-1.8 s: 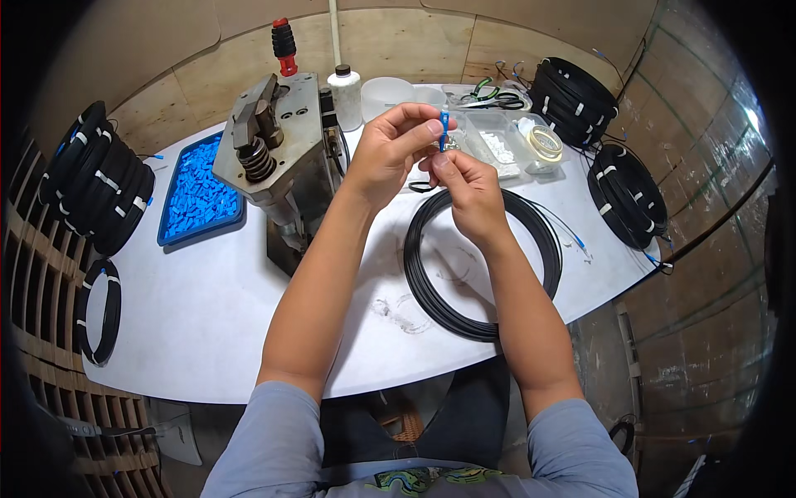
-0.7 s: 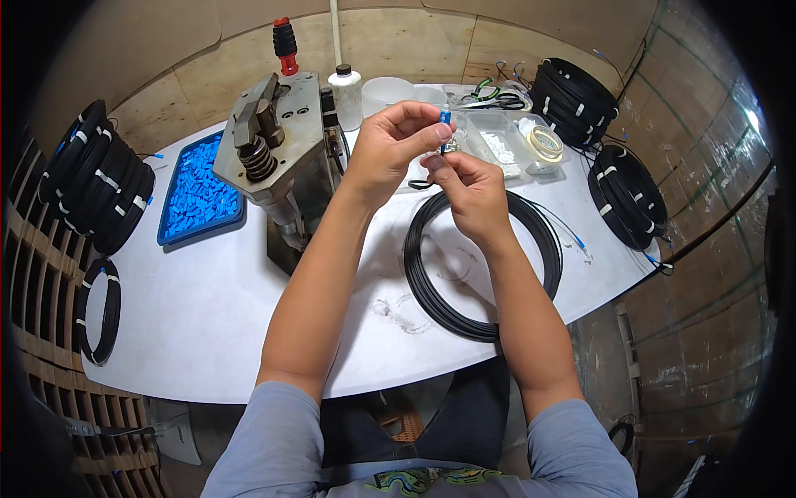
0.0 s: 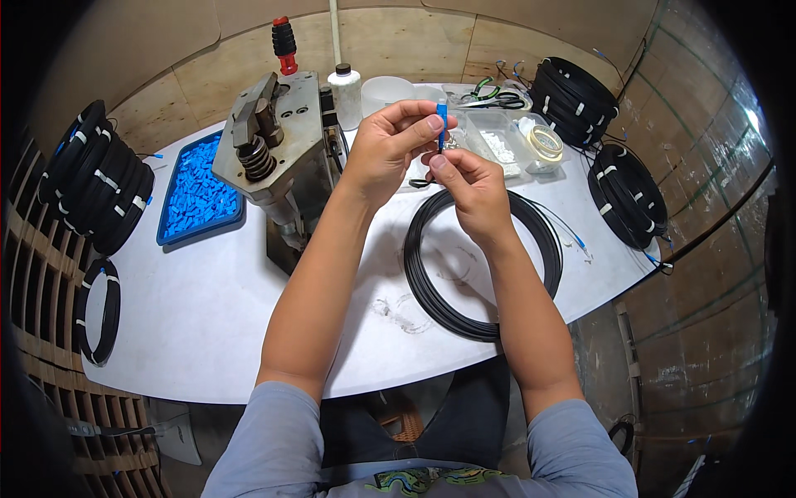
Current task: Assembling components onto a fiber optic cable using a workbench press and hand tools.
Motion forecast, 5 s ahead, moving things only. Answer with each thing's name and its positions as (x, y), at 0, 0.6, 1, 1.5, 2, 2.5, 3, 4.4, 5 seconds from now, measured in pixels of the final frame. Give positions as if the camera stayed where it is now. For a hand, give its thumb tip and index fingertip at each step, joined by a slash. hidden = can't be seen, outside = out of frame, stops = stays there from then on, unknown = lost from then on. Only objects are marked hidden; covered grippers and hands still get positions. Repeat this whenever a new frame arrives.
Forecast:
blue fiber connector housing: (442, 115) (461, 125) (456, 127) (443, 122) (443, 120) (467, 126) (468, 126) (439, 131) (442, 131)
left hand: (430, 122)/(437, 109) (445, 131)/(454, 115) (443, 134)/(454, 117) (428, 127)/(438, 108) (438, 132)/(441, 114) (471, 141)/(459, 122) (443, 113)/(449, 107) (424, 134)/(427, 112) (427, 138)/(431, 118)

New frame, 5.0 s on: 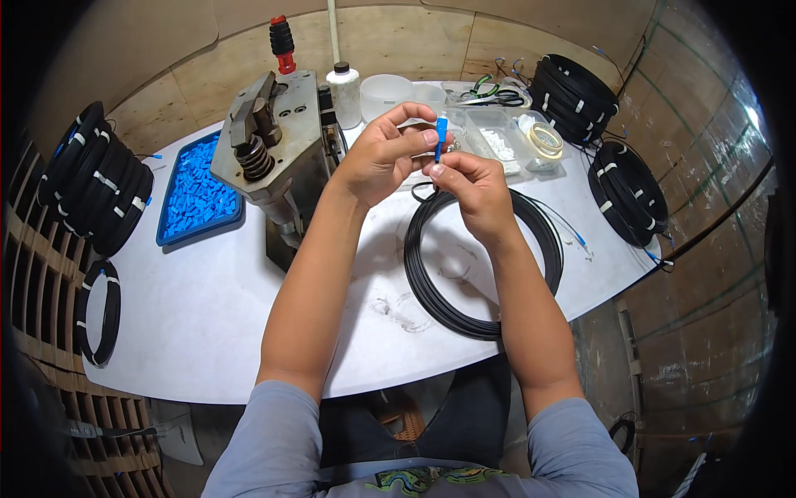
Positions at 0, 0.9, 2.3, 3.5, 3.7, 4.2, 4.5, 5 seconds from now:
coiled black fiber optic cable: (483, 261) (483, 261) (491, 260) (497, 265) (511, 265) (518, 233) stops
blue fiber connector housing: (442, 128) (445, 126) (445, 305) hidden hidden hidden hidden hidden
left hand: (427, 135)/(431, 115) (431, 135)/(434, 120) (459, 257)/(449, 254) (469, 314)/(456, 276) (500, 308)/(499, 235) (462, 171)/(464, 143) (465, 167)/(460, 135) (469, 157)/(445, 135)
right hand: (430, 168)/(420, 170) (429, 165)/(424, 171) (430, 307)/(429, 293) (484, 307)/(490, 278) (526, 284)/(537, 255) (582, 233)/(610, 209) (609, 226)/(614, 221) (633, 223)/(628, 222)

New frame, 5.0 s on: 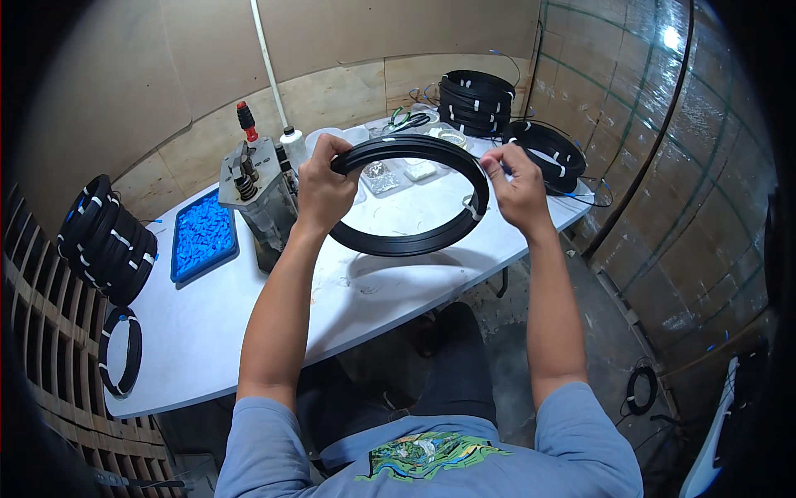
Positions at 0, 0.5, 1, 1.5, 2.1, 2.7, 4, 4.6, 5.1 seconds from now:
coiled black fiber optic cable: (405, 195) (407, 201) (405, 198) (409, 182) (412, 177) (419, 184) (403, 186) (413, 178) (420, 207)
blue fiber connector housing: hidden hidden hidden hidden hidden hidden (472, 235) (473, 237) (499, 240)
left hand: (363, 161)/(343, 152) (376, 168)/(365, 155) (372, 158)/(353, 149) (366, 146)/(350, 140) (371, 137)/(362, 120) (396, 141)/(392, 123) (386, 150)/(375, 118) (376, 144)/(359, 140) (364, 160)/(361, 180)
right hand: (484, 158)/(487, 161) (428, 171)/(409, 134) (428, 154)/(412, 133) (456, 145)/(453, 126) (452, 153)/(479, 94) (419, 151)/(413, 122) (424, 140)/(425, 114) (451, 129)/(450, 108) (463, 163)/(464, 147)

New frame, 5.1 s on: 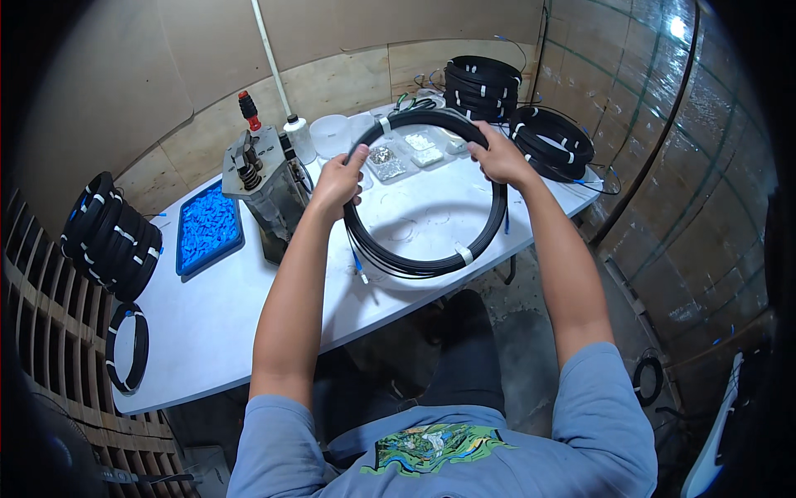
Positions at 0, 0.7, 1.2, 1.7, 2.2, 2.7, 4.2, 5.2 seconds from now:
coiled black fiber optic cable: (425, 193) (436, 232) (435, 233) (440, 236) (437, 236) (439, 236) (435, 242) (436, 242)
blue fiber connector housing: (506, 227) hidden hidden (527, 248) (510, 256) hidden (513, 280) (534, 237)
left hand: (368, 147)/(365, 167) (390, 208)/(377, 209) (390, 211)/(377, 212) (391, 207)/(377, 212) (390, 207)/(375, 211) (391, 205)/(371, 206) (379, 197)/(370, 202) (390, 200)/(380, 209)
right hand: (469, 148)/(469, 132) (473, 203)/(478, 195) (470, 199)/(479, 196) (487, 187)/(490, 197) (490, 196)/(487, 191) (495, 200)/(496, 199) (486, 199)/(490, 206) (397, 208)/(394, 199)

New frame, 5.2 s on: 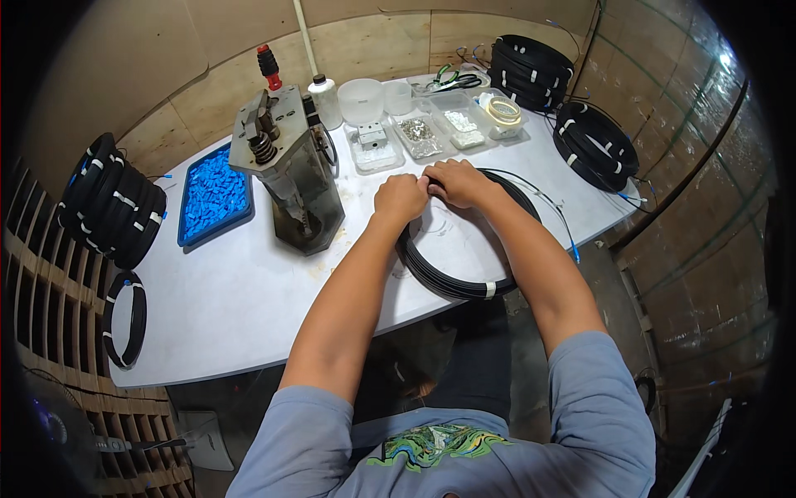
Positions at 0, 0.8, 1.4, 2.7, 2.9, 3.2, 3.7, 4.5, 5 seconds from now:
coiled black fiber optic cable: (468, 234) (463, 227) (454, 228) stops
left hand: (423, 181)/(410, 189) (343, 219)/(339, 215) (319, 231)/(320, 227) (301, 227)/(302, 224) (300, 228)/(302, 224) stops
right hand: (430, 190)/(427, 180) (361, 220)/(359, 215) (335, 235)/(329, 228) (354, 219)/(333, 213) (352, 218)/(334, 214) (355, 220)/(333, 216) (353, 218)/(332, 213) (357, 220)/(335, 215) (351, 217)/(334, 215)

